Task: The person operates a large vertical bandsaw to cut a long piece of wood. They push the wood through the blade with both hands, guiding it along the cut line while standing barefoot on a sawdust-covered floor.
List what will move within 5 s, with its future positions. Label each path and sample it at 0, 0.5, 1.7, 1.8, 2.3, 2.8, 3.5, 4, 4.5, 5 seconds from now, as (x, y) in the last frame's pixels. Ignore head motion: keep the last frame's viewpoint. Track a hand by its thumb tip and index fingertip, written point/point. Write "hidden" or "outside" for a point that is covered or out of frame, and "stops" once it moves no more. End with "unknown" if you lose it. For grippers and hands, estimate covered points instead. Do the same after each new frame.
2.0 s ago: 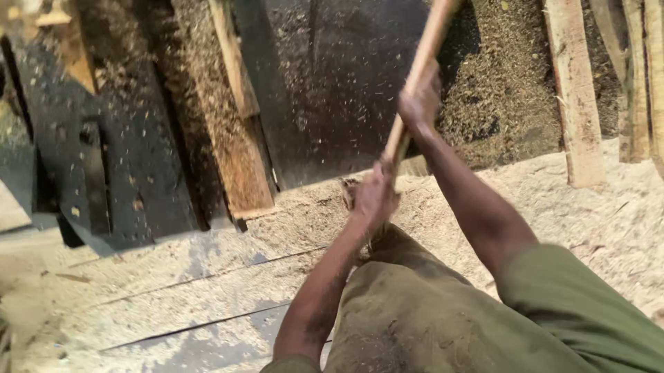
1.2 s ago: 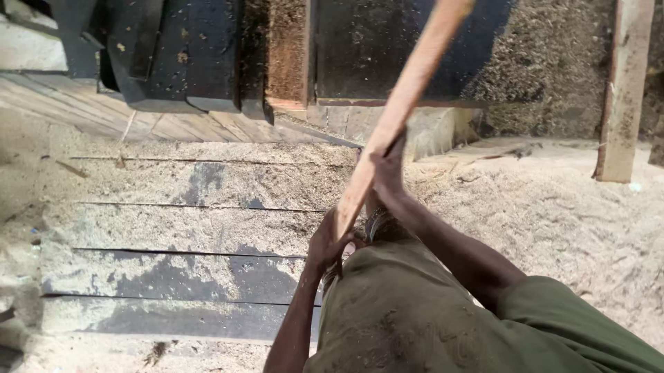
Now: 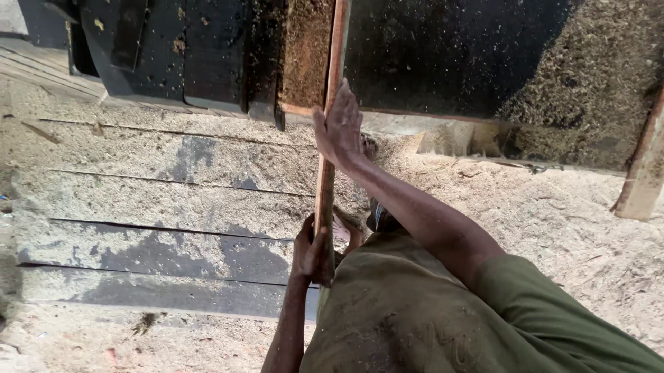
pale reddish wooden plank: (332, 114) (336, 83) (343, 3) (344, 24) outside outside outside hidden hidden hidden
long narrow bark-edged plank: (647, 161) (647, 161) (647, 161) (647, 161) (647, 161) (647, 161) (605, 125) (527, 139) (394, 121) (337, 100)
left hand: (326, 229)/(314, 212) (332, 153)/(317, 143) (347, 89)/(325, 63) (342, 104)/(322, 73) (324, 121)/(325, 89) (332, 104)/(313, 80) (356, 214)/(340, 202) (427, 226)/(427, 205) (356, 243)/(350, 220) (326, 198)/(318, 179)
right hand: (315, 107)/(347, 79) (319, 12)/outside (323, 7)/outside (335, 12)/outside (338, 68)/(352, 44) (364, 39)/outside (529, 169)/(531, 173) (500, 133)/(477, 139) (364, 145)/(348, 144) (321, 100)/(339, 63)

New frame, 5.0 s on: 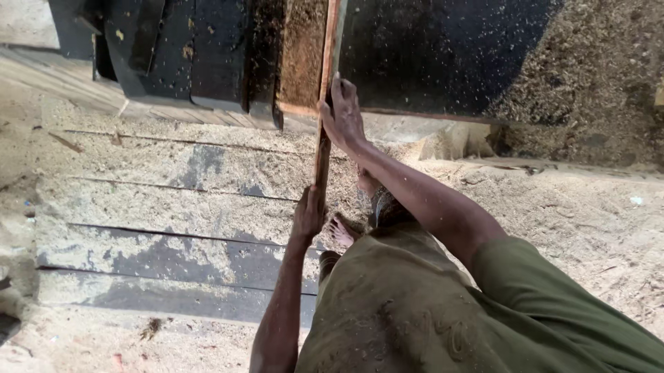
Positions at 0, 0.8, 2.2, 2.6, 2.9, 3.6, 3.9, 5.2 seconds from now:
long narrow bark-edged plank: (328, 98) (322, 57) outside outside outside outside outside hidden
light tan wooden board: hidden hidden hidden hidden hidden (661, 110) (632, 104) (332, 39)
left hand: (326, 199)/(317, 180) (335, 155)/(303, 128) (339, 98)/(312, 57) (325, 243)/(312, 234) (304, 253)/(294, 252) (321, 213)/(309, 209) (350, 199)/(341, 189) (325, 115)/(296, 98)
right hand: (319, 104)/(337, 70) (324, 72)/(352, 40) (334, 54)/(346, 16) (567, 140)/(627, 114) (554, 159)/(639, 126) (621, 146)/(657, 126) (603, 161)/(590, 155) (318, 53)/(343, 22)

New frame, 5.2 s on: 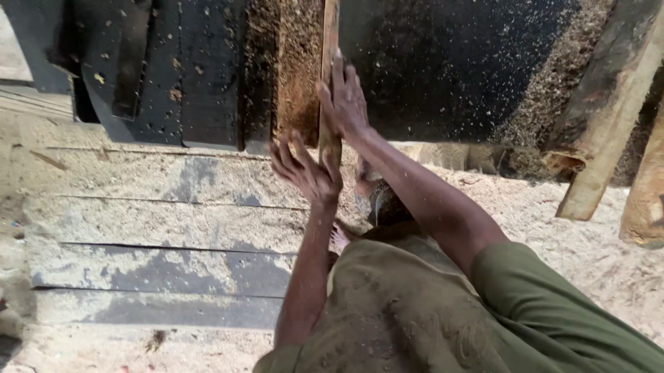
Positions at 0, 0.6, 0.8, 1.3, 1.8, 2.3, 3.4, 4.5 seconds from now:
light tan wooden board: (330, 73) (331, 80) (333, 65) (335, 0) (335, 0) (335, 0) hidden hidden
thick knotty bark slab: (602, 83) (602, 83) (602, 83) (602, 83) (571, 109) (455, 144) (363, 179) (330, 128)
left hand: (325, 145)/(294, 129) (327, 148)/(323, 127) (324, 132)/(324, 106) (331, 107)/(314, 74) (334, 260)/(322, 246) (382, 220)/(388, 213) (350, 278)/(330, 239) (324, 179)/(319, 176)
right hand: (314, 78)/(339, 44) (330, 103)/(344, 82) (332, 81)/(346, 59) (381, 57)/(392, 10) (547, 110)/(618, 76) (419, 217)/(412, 181) (373, 138)/(387, 84) (324, 27)/(357, 3)

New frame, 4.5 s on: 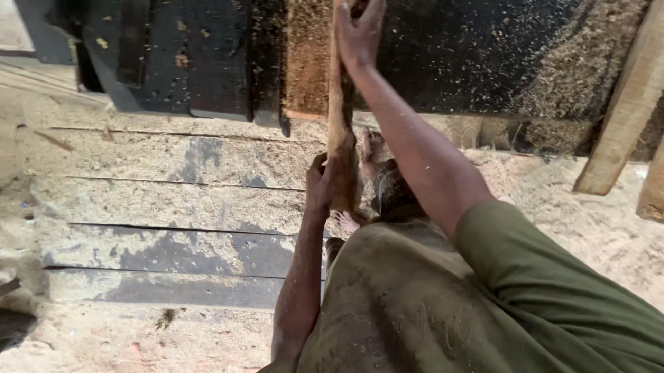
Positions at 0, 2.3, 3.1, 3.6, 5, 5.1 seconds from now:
thick knotty bark slab: (341, 104) outside hidden hidden hidden hidden
thin greenish bark slab: hidden (629, 137) (417, 128) (363, 132) (339, 31) (339, 14)
left hand: (335, 156)/(329, 155) (347, 180)/(334, 166) (392, 226)/(386, 205) (349, 232)/(352, 220) (345, 135)/(319, 107) (349, 111)/(318, 83)
right hand: outside (556, 96)/(616, 48) (405, 181)/(413, 144) (351, 151)/(362, 128) (323, 92)/(344, 56) (329, 68)/(349, 36)

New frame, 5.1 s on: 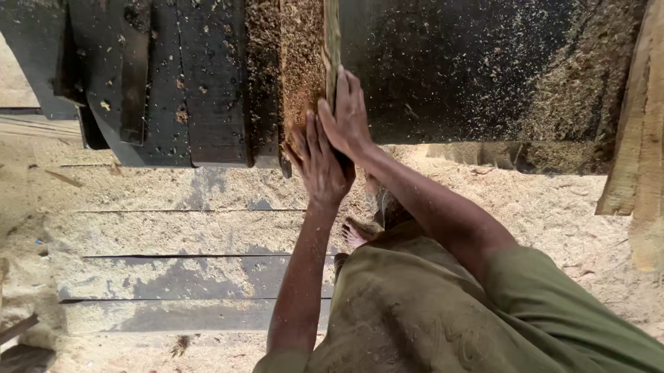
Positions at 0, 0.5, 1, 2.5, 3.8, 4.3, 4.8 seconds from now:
thin greenish bark slab: (332, 52) (320, 8) (320, 8) hidden hidden hidden hidden
rough grey bark slab: hidden hidden (615, 76) (355, 130) (334, 76) (331, 38) outside
left hand: (349, 143)/(316, 119) (341, 142)/(292, 108) (352, 248)/(333, 230) (359, 243)/(355, 225) (333, 171)/(332, 152) (324, 88)/(326, 56) (336, 237)/(318, 233)
right hand: (326, 102)/(343, 70) (408, 110)/(427, 56) (608, 78)/(661, 35) (336, 183)/(361, 146) (340, 141)/(349, 112) (339, 39)/(344, 11) (417, 159)/(429, 127)

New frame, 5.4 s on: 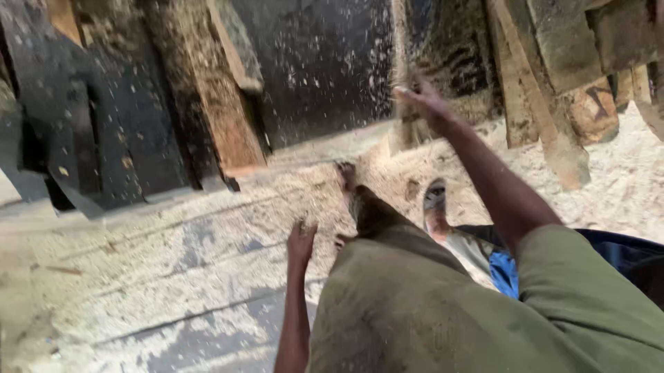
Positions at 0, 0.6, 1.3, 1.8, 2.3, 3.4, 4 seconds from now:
thin grey-brown wooden slab: (402, 67) (367, 109) (312, 136) (266, 128) (262, 111) (246, 72) (247, 75)
curved dark bark slab: hidden (498, 49) (437, 62) (437, 62) (437, 62) (437, 62) (384, 109)
left hand: (318, 219)/(300, 213) (364, 209)/(346, 190) (343, 246)/(330, 230) (279, 191)/(276, 182) (276, 150)/(258, 141) (268, 114)/(246, 93) (354, 199)/(348, 178)
right hand: (398, 94)/(407, 65) (457, 75)/(509, 25) (313, 188)/(321, 150) (247, 111)/(256, 73) (232, 71)/(235, 42) (277, 68)/(271, 31) (380, 111)/(385, 90)

